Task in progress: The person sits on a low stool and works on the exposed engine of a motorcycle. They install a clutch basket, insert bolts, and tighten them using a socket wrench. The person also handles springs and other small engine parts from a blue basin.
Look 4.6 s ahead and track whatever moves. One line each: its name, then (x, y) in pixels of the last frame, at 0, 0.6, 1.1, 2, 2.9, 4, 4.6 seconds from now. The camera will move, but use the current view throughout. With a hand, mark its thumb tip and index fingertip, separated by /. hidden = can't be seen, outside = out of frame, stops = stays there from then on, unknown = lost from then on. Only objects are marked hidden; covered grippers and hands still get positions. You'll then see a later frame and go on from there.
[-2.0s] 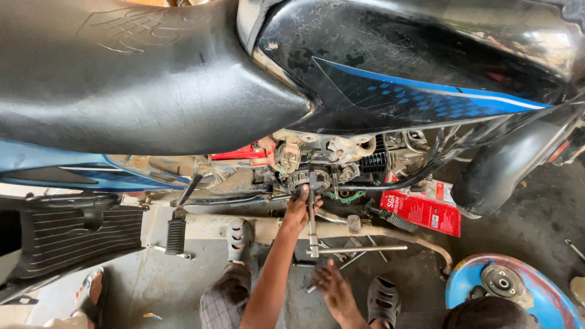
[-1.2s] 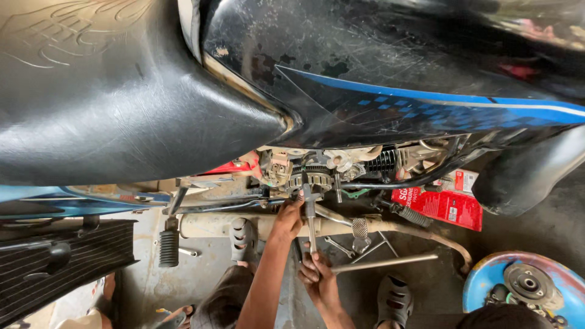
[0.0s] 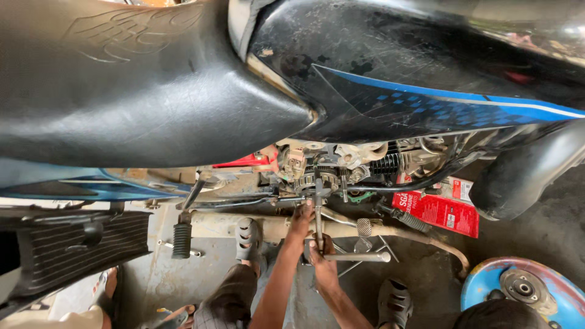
left hand: (310, 205)/(310, 209) (323, 224)/(329, 237) (323, 219)/(324, 242) (321, 235)/(328, 256) (315, 236)/(325, 259) (309, 235)/(318, 258) (328, 228)/(329, 241)
right hand: (308, 234)/(310, 229) (310, 245)/(332, 219) (381, 261)/(379, 235) (397, 307)/(405, 310) (391, 289)/(400, 300) (391, 288)/(397, 278) (388, 252)/(377, 247)

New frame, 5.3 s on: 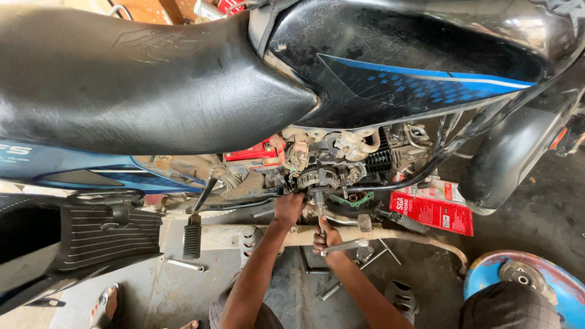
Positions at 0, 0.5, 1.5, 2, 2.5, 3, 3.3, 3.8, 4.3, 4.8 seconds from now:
T-handle socket wrench: (324, 238) (334, 292) outside (307, 289) stops
clutch holder tool with round head: (309, 196) (317, 239) (342, 302) stops
blue basin: (526, 288) (526, 288) (526, 288) (526, 288) (546, 328) (548, 314) stops
clutch lifter plate with bearing: (535, 318) (535, 318) (535, 318) (535, 318) (535, 318) (535, 318) (540, 322) outside (388, 290) (369, 291)
left hand: (305, 202)/(306, 196) (308, 253)/(308, 251) (327, 315)/(328, 312) (363, 296)/(365, 279) (343, 293)/(350, 288) (321, 307)/(317, 302) (324, 305)/(318, 301) (363, 266)/(359, 262) (392, 279)/(389, 277) (372, 282)/(369, 281)
right hand: (319, 205)/(314, 225) (330, 265)/(332, 289) (357, 300)/(358, 317) (362, 298)/(361, 288) outside outside (516, 313)/(552, 314) outside (492, 321)/(500, 310) outside

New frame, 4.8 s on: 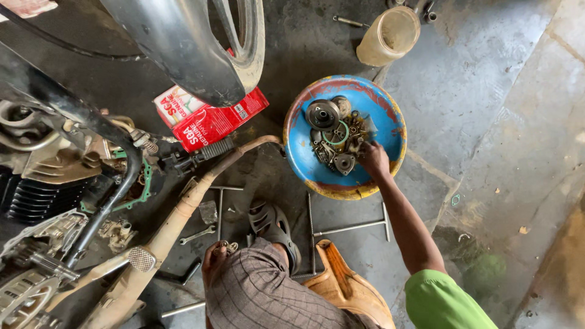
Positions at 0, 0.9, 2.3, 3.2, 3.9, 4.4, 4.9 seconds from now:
clutch lifter plate with bearing: (229, 248) hidden (192, 289) outside outside outside outside
bunch of clutch springs: hidden hidden (334, 159) (180, 310) (130, 289) (76, 294) (58, 303)
left hand: (223, 238)/(224, 234) (211, 248)/(214, 245) (174, 283)/(179, 273) outside/(172, 313) outside outside outside
right hand: (358, 151)/(359, 141) (352, 142)/(361, 146) (316, 154)/(316, 145) (173, 306)/(175, 297) (111, 274)/(109, 279) (35, 287)/(48, 291) (7, 285)/(11, 300)

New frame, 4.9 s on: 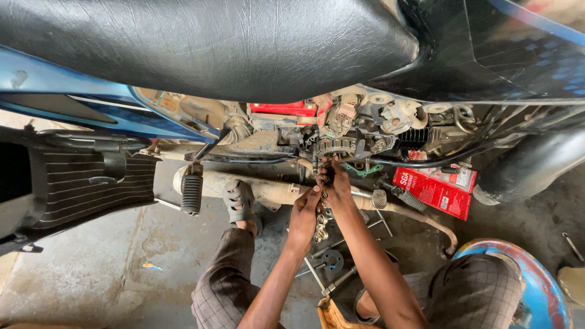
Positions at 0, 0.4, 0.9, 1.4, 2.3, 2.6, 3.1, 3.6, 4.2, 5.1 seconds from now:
clutch lifter plate with bearing: (321, 226) (321, 225) (321, 225) (322, 224) (326, 222) (325, 221) (322, 220) (322, 222) (322, 222) (256, 249)
bunch of clutch springs: (327, 174) (331, 175) (329, 173) (329, 173) (338, 173) (336, 171) (333, 169) (333, 168) (332, 168) (340, 243)
left hand: (316, 189)/(327, 193) (317, 187)/(328, 196) (317, 186)/(328, 199) (318, 185)/(328, 191) (324, 184)/(332, 199) (323, 182)/(331, 198) (319, 184)/(328, 197) (320, 185)/(330, 197) (319, 186)/(329, 198) (236, 208)/(259, 218)
right hand: (335, 146)/(324, 151) (336, 153)/(324, 155) (332, 150)/(330, 151) (332, 151)/(328, 154) (350, 148)/(347, 151) (350, 148)/(346, 144) (352, 145)/(351, 149) (352, 150)/(345, 145) (350, 148)/(347, 145) (333, 230)/(332, 229)

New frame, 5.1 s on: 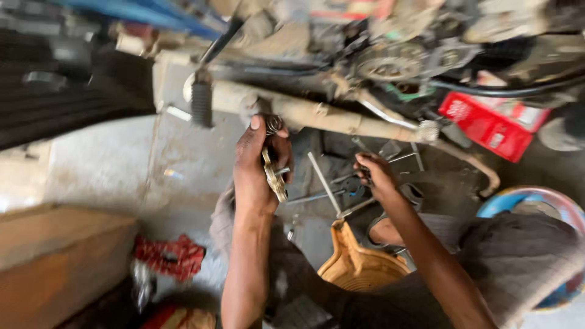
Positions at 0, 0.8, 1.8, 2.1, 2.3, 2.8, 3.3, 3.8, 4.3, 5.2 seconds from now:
clutch lifter plate with bearing: (274, 178) hidden (337, 199) (318, 167) (313, 166) (312, 168) (316, 168) (319, 161) (330, 161) (337, 167)
bunch of clutch springs: (365, 172) hidden (381, 191) (367, 132) (360, 107) (354, 97) (357, 97) (357, 146) (356, 137) (372, 142)
left hand: (251, 127)/(279, 141) (251, 274)/(235, 269) (375, 178)/(376, 157) (337, 132)/(336, 118) (330, 130)/(329, 118) (329, 132)/(326, 120) (332, 131)/(330, 124) (327, 119)/(332, 123) (334, 115)/(337, 122) (361, 136)/(355, 144)
right hand: (359, 157)/(358, 156) (416, 179)/(416, 177) (383, 175)/(368, 177) (375, 106)/(362, 105) (371, 79)/(360, 79) (372, 68)/(356, 73) (376, 69)/(353, 75) (339, 150)/(341, 129) (346, 141)/(346, 127) (367, 126)/(362, 124)

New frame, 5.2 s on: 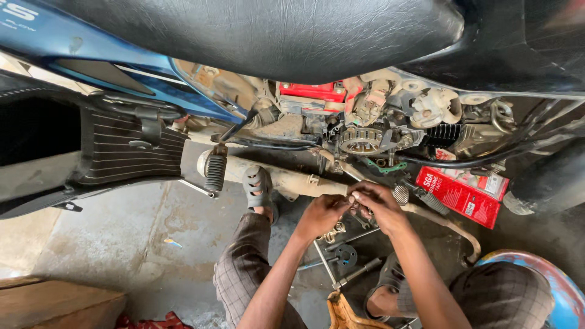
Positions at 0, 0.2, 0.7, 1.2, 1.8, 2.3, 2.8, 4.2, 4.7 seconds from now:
clutch lifter plate with bearing: (333, 231) (337, 224) (349, 221) (333, 195) (335, 194) (336, 195) (346, 219) (330, 205) (330, 207)
bunch of clutch springs: (362, 208) (360, 211) (363, 209) (366, 185) (363, 172) (365, 178) (358, 186) (369, 192) (380, 200)
left hand: (351, 202)/(348, 210) (343, 187)/(339, 188) (356, 187)/(354, 189) (324, 164)/(334, 173) (324, 165)/(333, 173) (326, 164)/(335, 172) (365, 196)/(350, 187) (333, 173)/(345, 183) (332, 173)/(346, 185)
right hand: (356, 194)/(352, 193) (358, 191)/(356, 194) (364, 193)/(362, 196) (369, 159)/(362, 162) (371, 143)/(361, 146) (371, 155)/(360, 155) (367, 189)/(358, 169) (364, 196)/(370, 186) (364, 198)/(369, 187)

